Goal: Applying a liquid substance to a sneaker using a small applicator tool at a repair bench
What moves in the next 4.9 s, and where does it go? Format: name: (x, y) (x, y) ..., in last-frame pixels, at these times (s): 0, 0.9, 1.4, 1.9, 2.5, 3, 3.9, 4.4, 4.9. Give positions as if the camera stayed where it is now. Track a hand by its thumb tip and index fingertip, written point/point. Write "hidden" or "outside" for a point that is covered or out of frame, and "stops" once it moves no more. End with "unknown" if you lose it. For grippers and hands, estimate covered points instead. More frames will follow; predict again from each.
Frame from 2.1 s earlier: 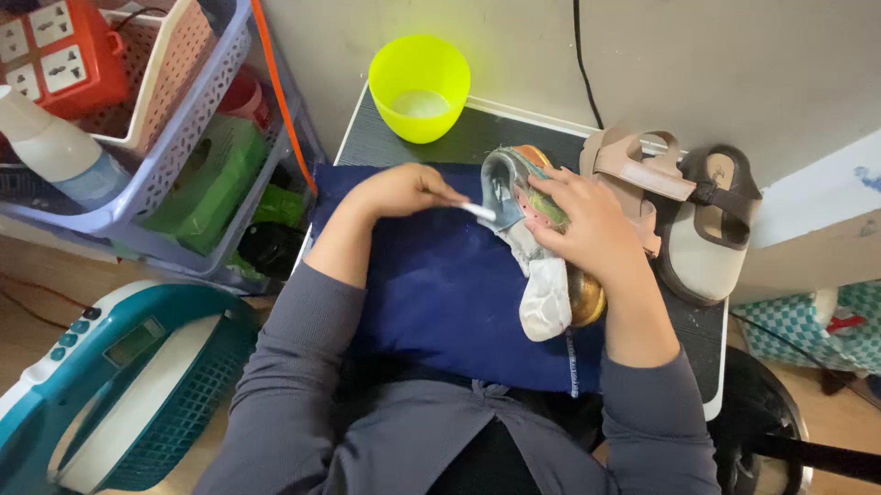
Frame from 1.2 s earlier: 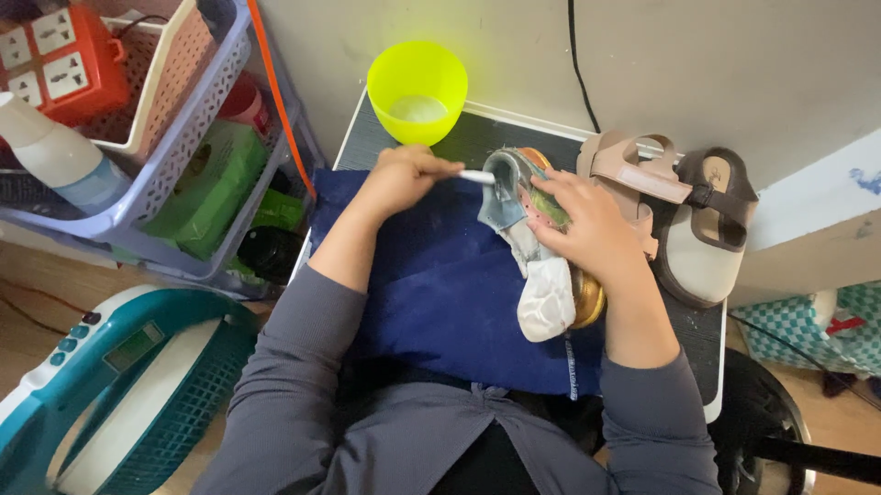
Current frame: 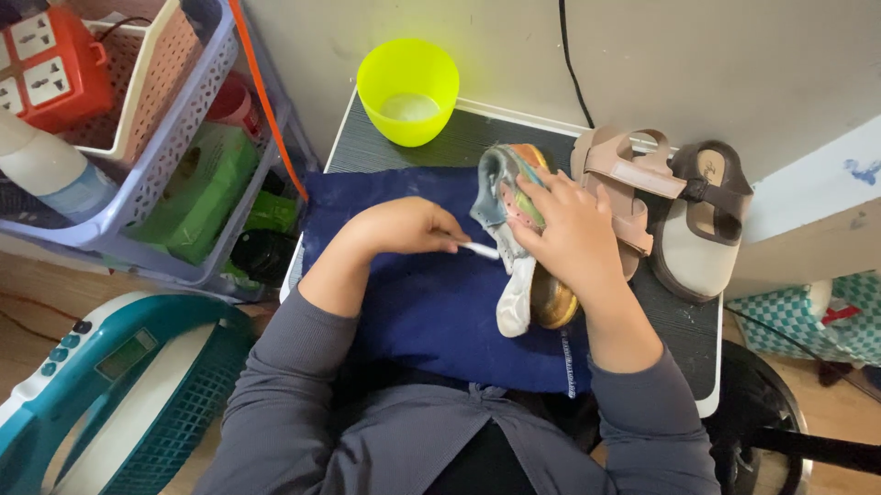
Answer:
white toothbrush: (469, 246) (489, 247) (489, 244) (479, 210) (467, 196) (470, 213) (458, 186) (466, 182) (465, 177)
left hand: (460, 250)/(468, 246) (474, 248)/(481, 247) (476, 246)/(482, 249) (462, 214)/(469, 210) (456, 200)/(462, 198) (451, 212)/(463, 211) (449, 190)/(447, 185) (454, 185)/(462, 183) (456, 182)/(460, 182)

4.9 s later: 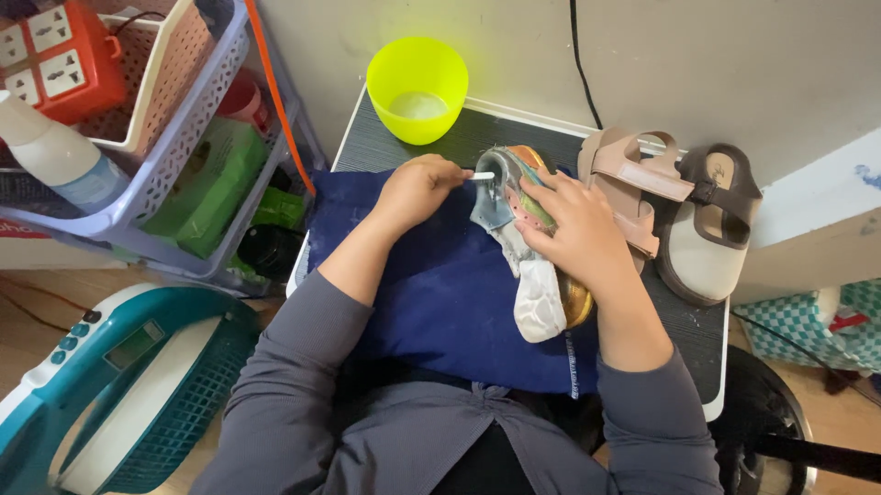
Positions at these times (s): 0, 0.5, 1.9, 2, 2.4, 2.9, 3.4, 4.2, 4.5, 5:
white toothbrush: (472, 176) (464, 208) (464, 193) (463, 177) (473, 188) (478, 229) hidden hidden hidden hidden
left hand: (463, 181)/(467, 181) (455, 214)/(461, 209) (456, 199)/(462, 194) (450, 184)/(457, 179) (455, 194)/(459, 198) (467, 223)/(473, 228) (459, 212)/(466, 214) (477, 253)/(481, 255) (470, 249)/(473, 250) (481, 265)/(484, 273)
right hand: (519, 228)/(523, 186) (521, 228)/(524, 186) (519, 229)/(522, 187) (514, 230)/(517, 186) (511, 216)/(504, 192) (506, 224)/(506, 198) stops

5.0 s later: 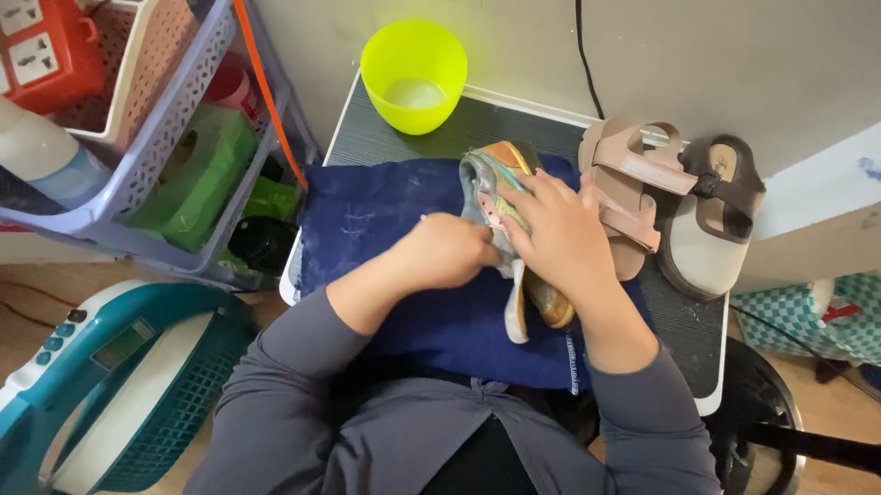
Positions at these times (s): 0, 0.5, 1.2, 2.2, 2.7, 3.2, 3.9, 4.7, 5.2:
white toothbrush: hidden hidden hidden (466, 217) (463, 210) (460, 206) (439, 144) (500, 203) (501, 205)
gold sneaker with white flap: (518, 238) (522, 236) (520, 236) (519, 236) (533, 237) (537, 237) (538, 235) (577, 145) (564, 146)
left hand: (479, 259)/(482, 267) (464, 231)/(471, 236) (470, 231)/(476, 233) (460, 215)/(462, 215) (458, 214)/(466, 207) (454, 211)/(464, 201) (434, 157)/(443, 140) (496, 209)/(499, 201) (498, 204)/(494, 202)
right hand: (504, 217)/(505, 194) (506, 216)/(509, 194) (504, 217)/(507, 195) (505, 218)/(507, 194) (508, 232)/(524, 183) (527, 223)/(532, 180) (535, 223)/(558, 143) (556, 180)/(652, 126) (551, 188)/(634, 123)

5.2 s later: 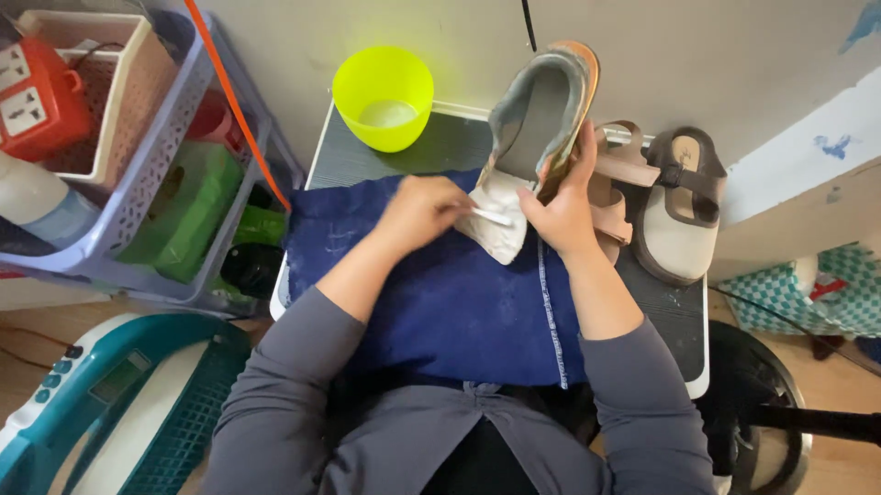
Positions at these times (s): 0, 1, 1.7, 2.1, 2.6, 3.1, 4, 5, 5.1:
white toothbrush: (478, 212) (463, 204) (444, 195) (454, 212) (469, 227) (468, 223) (451, 186) hidden hidden
gold sneaker with white flap: (531, 151) (524, 154) (524, 154) (520, 155) (508, 163) (496, 182) (490, 231) stops
left hand: (475, 211)/(471, 209) (453, 202)/(442, 196) (436, 192)/(425, 187) (440, 208)/(429, 200) (463, 227)/(456, 215) (460, 222)/(458, 214) (443, 190)/(441, 189) (364, 89)/(368, 100) (369, 96)/(370, 100)
right hand: (524, 192)/(592, 125) (516, 195)/(585, 114) (521, 198)/(581, 120) (521, 197)/(583, 118) (490, 223)/(555, 126) (516, 211)/(526, 192) (523, 282)/(539, 252) (534, 176)/(507, 154) (544, 178)/(512, 155)

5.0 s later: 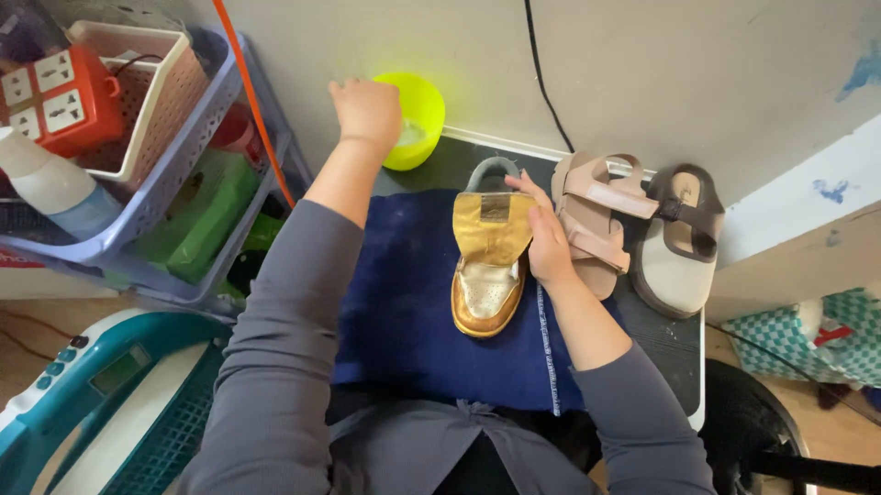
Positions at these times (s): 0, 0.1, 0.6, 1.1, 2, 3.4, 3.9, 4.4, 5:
white toothbrush: hidden hidden (428, 161) (487, 222) (489, 219) (455, 211) (461, 224) (447, 197) (486, 207)
left hand: (379, 113)/(381, 123) (383, 119)/(384, 123) (398, 162)/(399, 162) (472, 218)/(467, 216) (471, 219)/(466, 221) (441, 204)/(439, 203) (454, 223)/(450, 217) (437, 198)/(434, 192) (468, 207)/(464, 208)
right hand: (533, 203)/(509, 181) (542, 204)/(514, 181) (539, 202)/(514, 185) (542, 202)/(514, 184) (562, 208)/(512, 182) (542, 204)/(513, 183) (539, 205)/(512, 186) (541, 205)/(511, 185) (560, 211)/(510, 184)

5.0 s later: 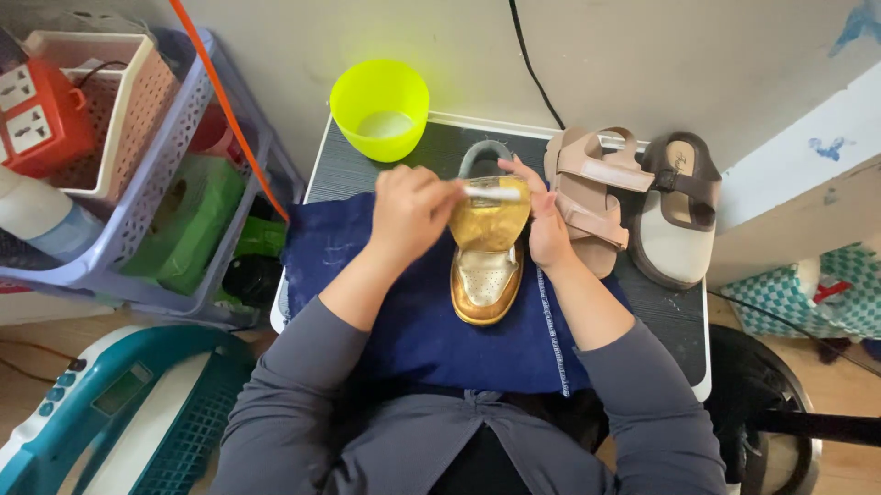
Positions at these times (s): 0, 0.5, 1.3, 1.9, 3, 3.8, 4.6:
white toothbrush: (478, 191) (486, 180) (480, 182) (471, 187) (486, 222) (459, 204) (459, 230)
left hand: (459, 193)/(455, 194) (464, 182)/(463, 182) (459, 186)/(456, 188) (452, 189)/(451, 188) (472, 216)/(466, 216) (440, 198)/(435, 200) (448, 224)/(443, 217)
right hand: (554, 190)/(501, 165) (571, 199)/(500, 166) (571, 200)/(501, 164) (567, 197)/(492, 183) (525, 190)/(504, 164) stops

